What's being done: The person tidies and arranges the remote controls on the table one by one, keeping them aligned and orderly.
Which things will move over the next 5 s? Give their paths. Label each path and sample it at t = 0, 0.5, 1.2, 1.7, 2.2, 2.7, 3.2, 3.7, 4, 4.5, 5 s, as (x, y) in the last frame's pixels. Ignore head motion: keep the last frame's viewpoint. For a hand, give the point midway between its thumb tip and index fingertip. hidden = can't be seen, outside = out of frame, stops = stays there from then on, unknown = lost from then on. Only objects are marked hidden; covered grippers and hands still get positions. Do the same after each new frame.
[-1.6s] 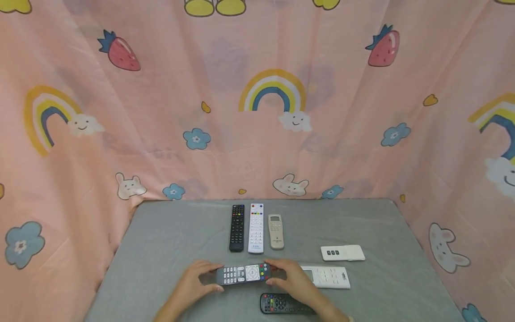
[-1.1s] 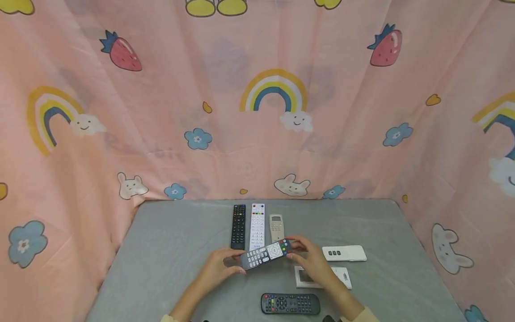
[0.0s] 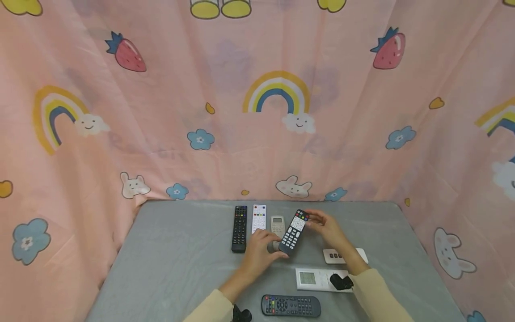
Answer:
left hand: (292, 247) (294, 244) (299, 242) (300, 243) (300, 244) (300, 244) (300, 244) (299, 242) (299, 238) (296, 255) (306, 273)
right hand: (312, 216) (310, 212) (307, 211) (305, 211) (304, 213) (304, 213) (304, 214) (307, 210) (312, 204) (324, 223) (350, 259)

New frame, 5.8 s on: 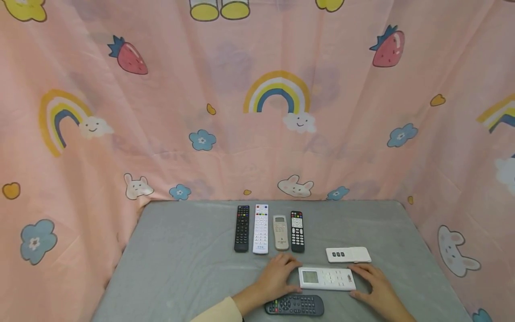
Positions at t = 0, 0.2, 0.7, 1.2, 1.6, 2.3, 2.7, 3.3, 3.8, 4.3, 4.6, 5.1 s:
large white remote with display: (327, 278) (327, 278) (326, 279) (329, 270) (328, 265) (316, 271) (316, 274) (318, 264) (319, 251) (320, 240) (321, 233) (319, 227)
left hand: (309, 275) (309, 275) (309, 275) (309, 264) (307, 256) (301, 265) (299, 268) (300, 254) (302, 233) (309, 220) (312, 214) (314, 207)
right hand: (354, 279) (355, 279) (354, 280) (358, 274) (356, 271) (347, 274) (346, 278) (349, 274) (343, 264) (342, 256) (339, 248) (333, 240)

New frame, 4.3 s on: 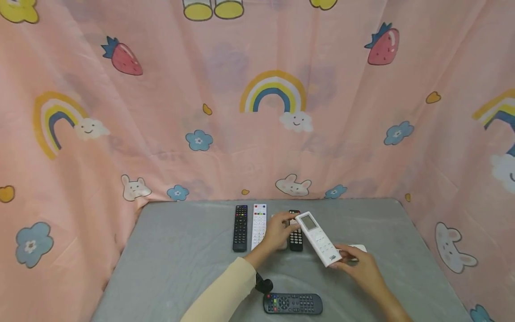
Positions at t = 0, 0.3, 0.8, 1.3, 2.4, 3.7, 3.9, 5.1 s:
large white remote with display: (318, 239) (318, 230) (316, 222) (314, 222) (313, 223) (316, 226) stops
left hand: (307, 219) (310, 213) (312, 206) (312, 209) (312, 213) (311, 214) (307, 226) (333, 248)
right hand: (339, 254) (337, 247) (331, 239) (328, 241) (324, 245) (329, 242) (330, 251) (369, 249)

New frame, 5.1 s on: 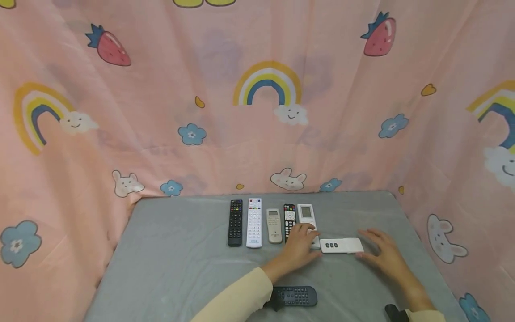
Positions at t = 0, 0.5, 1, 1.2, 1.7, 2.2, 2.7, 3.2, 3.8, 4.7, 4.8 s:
slim white three-button remote: (341, 245) (342, 245) (344, 243) (345, 239) (340, 232) (337, 231) (333, 228) (329, 226) stops
left hand: (328, 241) (330, 244) (332, 239) (332, 233) (327, 221) (327, 215) stops
right hand: (364, 242) (362, 245) (363, 245) (363, 244) (357, 241) (348, 239) (346, 239) (340, 238) stops

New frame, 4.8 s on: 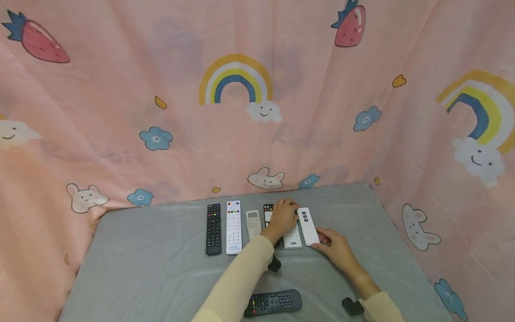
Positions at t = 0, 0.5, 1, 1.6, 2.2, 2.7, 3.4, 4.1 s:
rounded dark remote with colored buttons: (272, 302) (272, 302) (272, 302) (272, 302) (271, 303) (271, 302) (282, 276) (299, 252)
left hand: (306, 210) (306, 209) (291, 228) (252, 290) (255, 303) (255, 300) (263, 271) (281, 237)
right hand: (320, 236) (321, 235) (321, 249) (300, 288) (297, 297) (299, 295) (310, 275) (324, 259)

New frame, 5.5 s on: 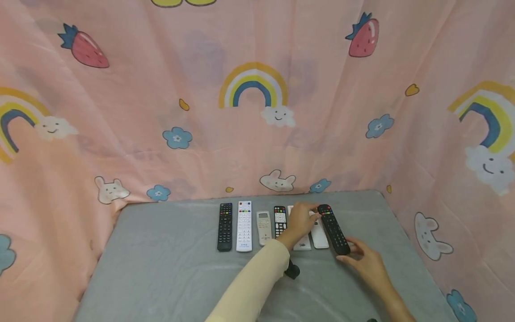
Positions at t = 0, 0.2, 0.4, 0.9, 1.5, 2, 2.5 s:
left hand: (326, 208) (328, 208) (328, 210) (330, 212) (330, 213) (331, 215) (333, 216)

